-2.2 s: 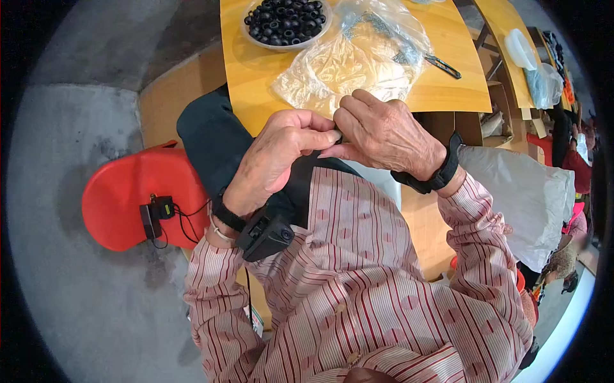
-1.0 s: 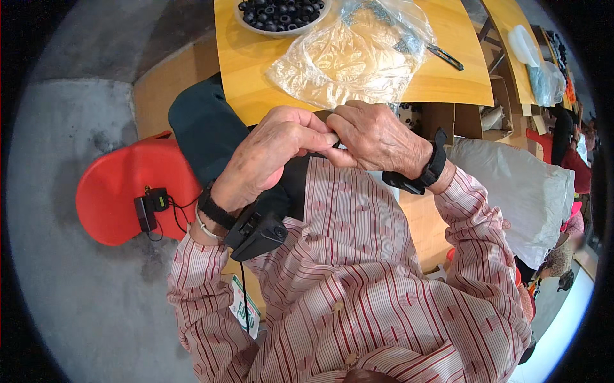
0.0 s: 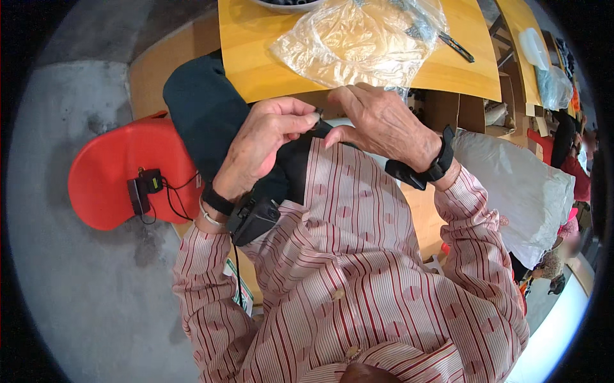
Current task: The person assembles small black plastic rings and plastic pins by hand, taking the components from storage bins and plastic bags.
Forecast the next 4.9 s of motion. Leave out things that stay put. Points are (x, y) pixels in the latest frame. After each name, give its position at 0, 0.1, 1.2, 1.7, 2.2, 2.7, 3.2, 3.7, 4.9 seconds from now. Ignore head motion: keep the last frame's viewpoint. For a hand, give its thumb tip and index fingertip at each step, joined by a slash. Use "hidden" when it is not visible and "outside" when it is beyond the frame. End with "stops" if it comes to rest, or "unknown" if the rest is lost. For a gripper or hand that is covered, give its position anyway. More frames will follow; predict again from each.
black plastic ring: (318, 122) (309, 119) (331, 150) (337, 158) (340, 161) (339, 166) (343, 169) (340, 171) (340, 174)
left hand: (312, 116)/(318, 115) (303, 118)/(309, 115) (327, 152)/(331, 149) (332, 160)/(336, 159) (334, 162)/(334, 164) (334, 165)/(334, 168) (336, 168)/(336, 171) (333, 171)/(333, 173) (343, 199)/(343, 150)
right hand: (330, 142)/(342, 106) (327, 150)/(342, 116) (326, 166)/(341, 141) (328, 174)/(340, 148) (329, 176)/(341, 149) (327, 180)/(338, 152) (332, 181)/(341, 157) (329, 184)/(345, 163) (335, 188)/(337, 161)

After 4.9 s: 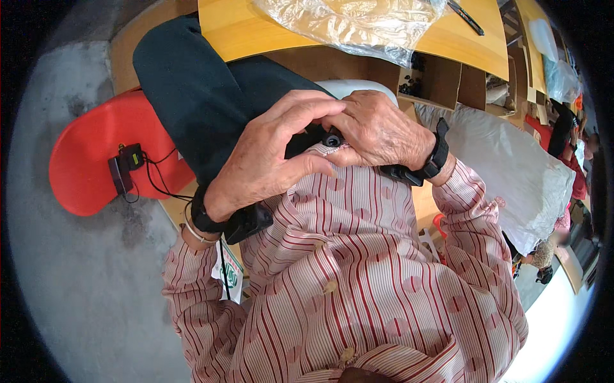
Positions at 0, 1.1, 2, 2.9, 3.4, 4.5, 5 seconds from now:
black plastic ring: (333, 140) (330, 147) (308, 136) (293, 130) (296, 129) (259, 109) (281, 116)
left hand: (338, 177)/(339, 103) (331, 174)/(329, 124) (301, 140)/(299, 127) (296, 140)/(299, 125) (300, 136)/(302, 126) (254, 116)/(265, 109) (273, 119)/(283, 111)
right hand: (325, 160)/(329, 121) (322, 170)/(334, 130) (303, 144)/(320, 118) (301, 131)/(300, 117) (310, 125)/(303, 119) (296, 129)/(301, 95) (304, 142)/(304, 135)

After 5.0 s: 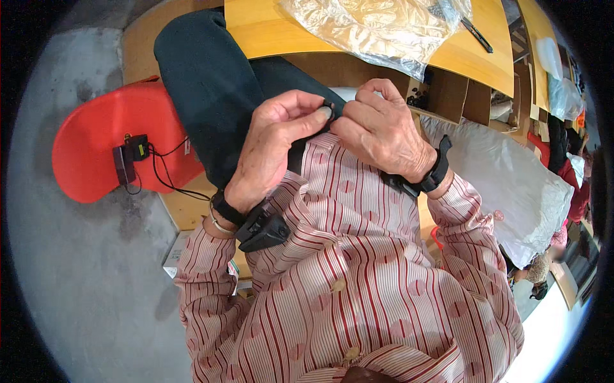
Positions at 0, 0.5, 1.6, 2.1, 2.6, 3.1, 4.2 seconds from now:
black plastic ring: (328, 109) (341, 119) (348, 145) (345, 151) (352, 154) (349, 161) (341, 134)
left hand: (323, 111)/(329, 105) (340, 124)/(344, 121) (344, 147)/(344, 147) (340, 151)/(341, 153) (350, 188)/(361, 125) (345, 181)/(356, 140) (338, 144)/(336, 133)
right hand: (344, 136)/(347, 129) (351, 132)/(362, 109) (338, 159)/(352, 133) (335, 163)/(346, 140) (346, 171)/(350, 141) (344, 182)/(348, 147) (345, 138)/(357, 128)

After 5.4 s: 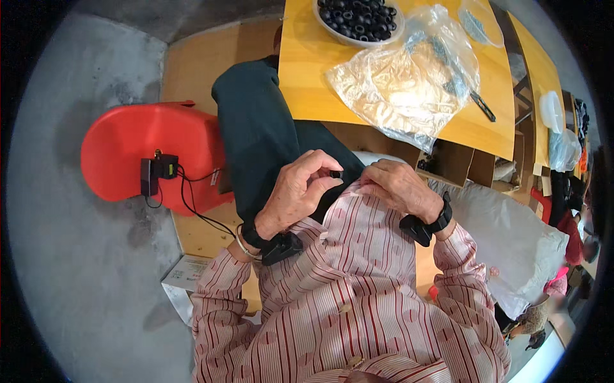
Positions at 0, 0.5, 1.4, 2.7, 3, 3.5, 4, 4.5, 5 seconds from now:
black plastic ring: (336, 174) (292, 136) (460, 34) (443, 29) (432, 33) (412, 38) (395, 38) (387, 38) (388, 37)
tiny plastic pin: hidden hidden hidden hidden (469, 23) (432, 30) (419, 30) (407, 30) (394, 31)
left hand: (334, 182)/(335, 171) (296, 147)/(289, 130) (465, 39)/(457, 33) (445, 34)/(440, 26) (433, 37)/(429, 30) (413, 44)/(409, 35) (396, 45)/(390, 35) (387, 45)/(384, 35) (386, 42)/(383, 35)
right hand: (363, 193)/(370, 183) (321, 128)/(332, 114) (469, 38)/(477, 43) (477, 25)/(477, 25) (474, 30)/(474, 29) (439, 37)/(442, 31) (416, 46)/(416, 36) (405, 45)/(406, 37) (402, 35)/(401, 31)

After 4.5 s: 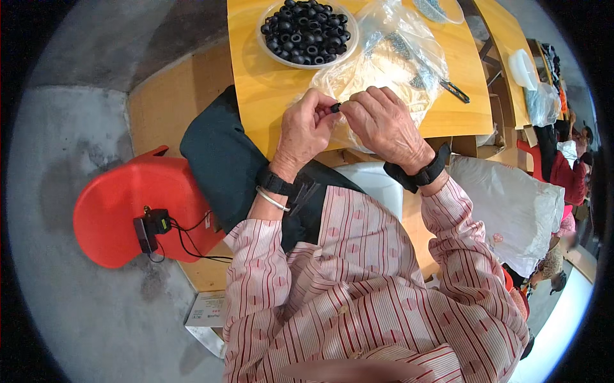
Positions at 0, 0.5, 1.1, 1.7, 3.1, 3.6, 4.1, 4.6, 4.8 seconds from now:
black plastic ring: (335, 107) (336, 106) (334, 105) (332, 103) (318, 102) (329, 99) (351, 97) stops
small black plastic ring: hidden hidden hidden hidden hidden (336, 59) (377, 84) (384, 95) (379, 95)
tiny plastic pin: (354, 101) (340, 105) hidden hidden hidden hidden hidden hidden hidden
right hand: (354, 121)/(354, 111) (349, 110)/(348, 102) (355, 112)/(355, 102) (348, 107)/(351, 99) (316, 46)/(326, 39) (344, 64)/(346, 64) (386, 85)/(374, 81) (385, 98)/(380, 92) (380, 102)/(377, 94)

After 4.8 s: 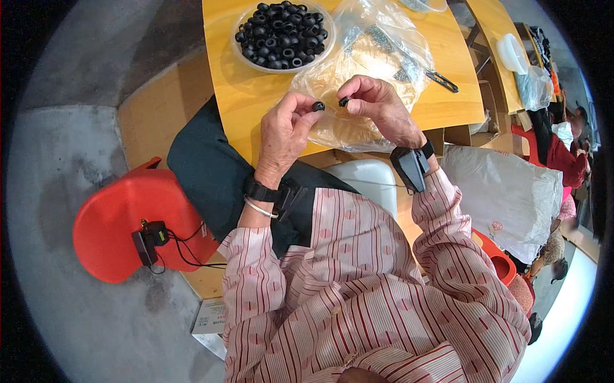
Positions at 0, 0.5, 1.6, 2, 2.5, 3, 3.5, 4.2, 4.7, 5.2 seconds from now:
black plastic ring: (318, 106) (307, 110) (306, 120) (301, 134) (310, 141) (319, 145) (317, 148) (314, 152) (331, 210) (338, 248)
small black plastic ring: (343, 101) (318, 105) (311, 116) (309, 130) (318, 139) (323, 143) hidden hidden hidden hidden
left hand: (317, 114)/(311, 106) (303, 118)/(299, 109) (305, 126)/(303, 118) (298, 139)/(298, 131) (308, 146)/(309, 138) (317, 148)/(320, 141) (320, 156)/(324, 148) (313, 157)/(313, 150) (327, 213)/(330, 207) (335, 250)/(338, 247)
right hand: (345, 107)/(342, 99) (319, 110)/(318, 102) (317, 116)/(310, 110) (311, 131)/(305, 126) (321, 141)/(317, 133) (329, 145)/(327, 135) (328, 155)/(323, 144) (327, 199)/(331, 180) (334, 245)/(336, 224) (347, 270)/(345, 261)

